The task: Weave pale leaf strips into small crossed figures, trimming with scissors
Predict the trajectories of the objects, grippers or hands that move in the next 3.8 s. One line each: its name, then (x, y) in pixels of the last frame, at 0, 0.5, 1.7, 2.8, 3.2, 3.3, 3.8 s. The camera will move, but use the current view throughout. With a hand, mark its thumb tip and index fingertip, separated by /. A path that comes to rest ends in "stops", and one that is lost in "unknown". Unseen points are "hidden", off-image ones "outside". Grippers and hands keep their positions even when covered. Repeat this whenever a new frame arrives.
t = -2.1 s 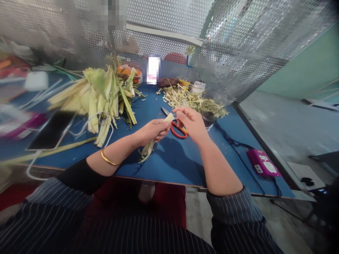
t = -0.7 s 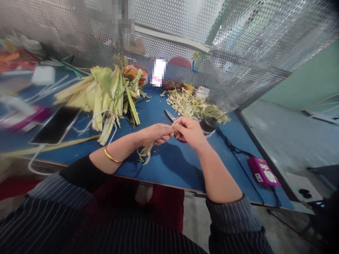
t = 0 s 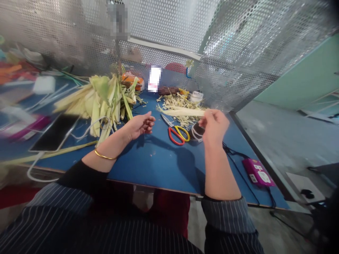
bunch of pale leaf strips: (184, 112) (157, 119) (161, 122) (153, 139) (153, 140) (153, 140) (149, 131)
left hand: (151, 115)/(152, 121) (155, 115)/(163, 117) (162, 125)/(161, 129) (167, 129)/(166, 136) (169, 133)/(168, 138) (168, 131)/(167, 136) (156, 119)/(158, 120)
right hand: (206, 110)/(205, 113) (167, 132)/(164, 129) (161, 130)/(162, 125) (168, 126)/(168, 127) (167, 126)/(167, 130) (170, 124)/(168, 125) (181, 137)/(181, 133)

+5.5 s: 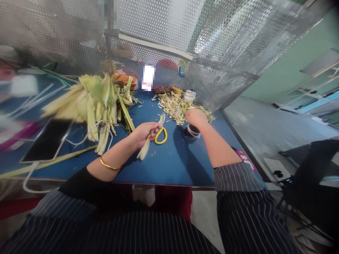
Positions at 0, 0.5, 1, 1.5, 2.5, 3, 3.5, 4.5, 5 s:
bunch of pale leaf strips: (150, 138) (150, 139) (151, 149) (151, 141) (132, 122) (126, 119) (126, 118) (135, 122) (134, 121)
red and yellow handled scissors: (158, 133) (159, 134) (161, 129) (159, 134) (158, 129) (175, 142) (162, 131) (167, 135) (170, 131)
thin white thread: hidden (212, 131) (184, 148) (160, 142) (151, 114) (147, 111) (143, 112) (149, 115) (151, 120)
left hand: (160, 126)/(161, 129) (160, 128)/(162, 131) (167, 138)/(166, 141) (159, 126)/(159, 128) (138, 108)/(139, 111) (131, 103)/(132, 105) (131, 102)/(133, 105) (143, 109)/(145, 113) (141, 109)/(143, 112)
right hand: (188, 117)/(187, 118) (225, 122)/(226, 125) (177, 155)/(174, 155) (161, 149)/(160, 150) (155, 136)/(160, 128) (174, 147)/(173, 137) (167, 128)/(156, 129) (169, 123)/(157, 133) (166, 124)/(163, 129)

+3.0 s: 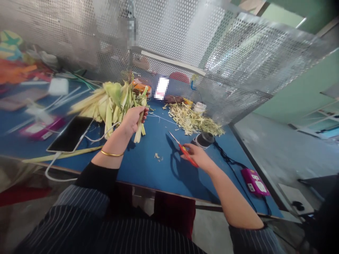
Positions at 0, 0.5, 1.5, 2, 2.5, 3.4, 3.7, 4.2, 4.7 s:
bunch of pale leaf strips: (140, 123) (140, 123) (148, 127) (147, 126) (147, 126) (160, 138) (161, 141) (161, 140) (160, 138)
red and yellow handled scissors: (183, 150) (173, 138) (176, 142) (179, 139) (176, 140) (181, 143) stops
thin white thread: (160, 118) (156, 119) (161, 122) (163, 127) (161, 129) (172, 131) (174, 131) (173, 127) (173, 128)
left hand: (146, 109)/(147, 111) (147, 109)/(149, 112) (157, 116)/(159, 120) (155, 115)/(156, 118) (154, 113)/(155, 116) (169, 128)/(169, 132) (174, 131)/(173, 136) (171, 128)/(173, 132) (169, 126)/(172, 128)
right hand: (182, 156)/(181, 145) (179, 135)/(168, 136) (180, 131)/(167, 140) (177, 132)/(172, 136) (177, 142)/(180, 139) (177, 126)/(176, 128) (176, 128)/(173, 128) (177, 126)/(173, 127) (174, 129)/(175, 131)

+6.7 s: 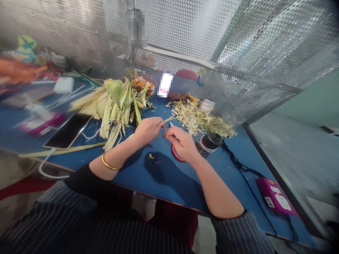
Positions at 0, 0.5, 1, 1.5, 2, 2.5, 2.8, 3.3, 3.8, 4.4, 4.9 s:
bunch of pale leaf strips: (150, 130) (163, 137) (152, 132) (160, 133) (150, 133) (152, 139) (154, 144) (157, 146) (159, 144) (157, 148) (156, 152)
thin white thread: (165, 129) (176, 132) (166, 130) (172, 129) (167, 133) (168, 128) (167, 131) (171, 129) (167, 131) (171, 131) (170, 133)
left hand: (162, 124)/(162, 128) (172, 135)/(173, 141) (164, 126)/(164, 130) (171, 130)/(171, 136) (165, 135)/(164, 138) (167, 125)/(168, 130) (169, 131)/(167, 136) (169, 131)/(171, 133) (167, 128)/(171, 129) (168, 133)/(168, 131) (169, 137)/(170, 136)
right hand: (168, 137)/(167, 141) (183, 126)/(186, 129) (168, 138)/(166, 142) (177, 129)/(179, 131) (171, 135)/(168, 137) (172, 131)/(172, 135) (171, 133)/(170, 137) (177, 127)/(176, 130) (168, 134)/(167, 133) (174, 131)/(174, 135) (173, 131)/(173, 134)

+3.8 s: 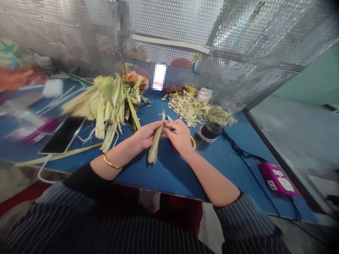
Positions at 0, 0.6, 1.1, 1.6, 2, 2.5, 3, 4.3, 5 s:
bunch of pale leaf strips: (157, 140) (155, 144) (155, 148) (153, 148) (153, 150) (154, 151) (154, 154) (154, 152) (153, 151)
left hand: (164, 123)/(167, 123) (165, 127)/(165, 126) (166, 131)/(168, 130) (164, 130)/(165, 131) (164, 130)/(163, 132) (164, 129)/(163, 131) (165, 135)/(167, 135) (165, 132)/(164, 131) (160, 131)/(162, 131)
right hand: (164, 128)/(164, 128) (170, 124)/(171, 129) (170, 125)/(170, 128) (168, 128)/(167, 131) (168, 129)/(167, 132) (167, 131)/(167, 134) (166, 128)/(166, 130) (169, 129)/(167, 129) (167, 131)/(162, 128)

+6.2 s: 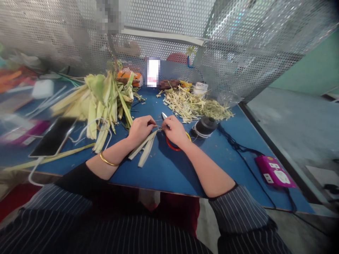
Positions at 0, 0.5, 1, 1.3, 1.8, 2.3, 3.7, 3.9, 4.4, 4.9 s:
left hand: (155, 125)/(155, 126) (151, 125)/(151, 126) (154, 121)/(153, 123) (156, 118)/(155, 123) (156, 122)/(153, 124) (159, 123)/(155, 126) (158, 127)/(158, 131) (158, 130)/(160, 131) (159, 126)/(159, 128) (159, 125)/(157, 127)
right hand: (166, 127)/(162, 129) (167, 130)/(166, 131) (162, 126)/(162, 126) (160, 125)/(162, 127) (159, 127)/(159, 130) (159, 122)/(159, 123) (160, 125)/(161, 128) stops

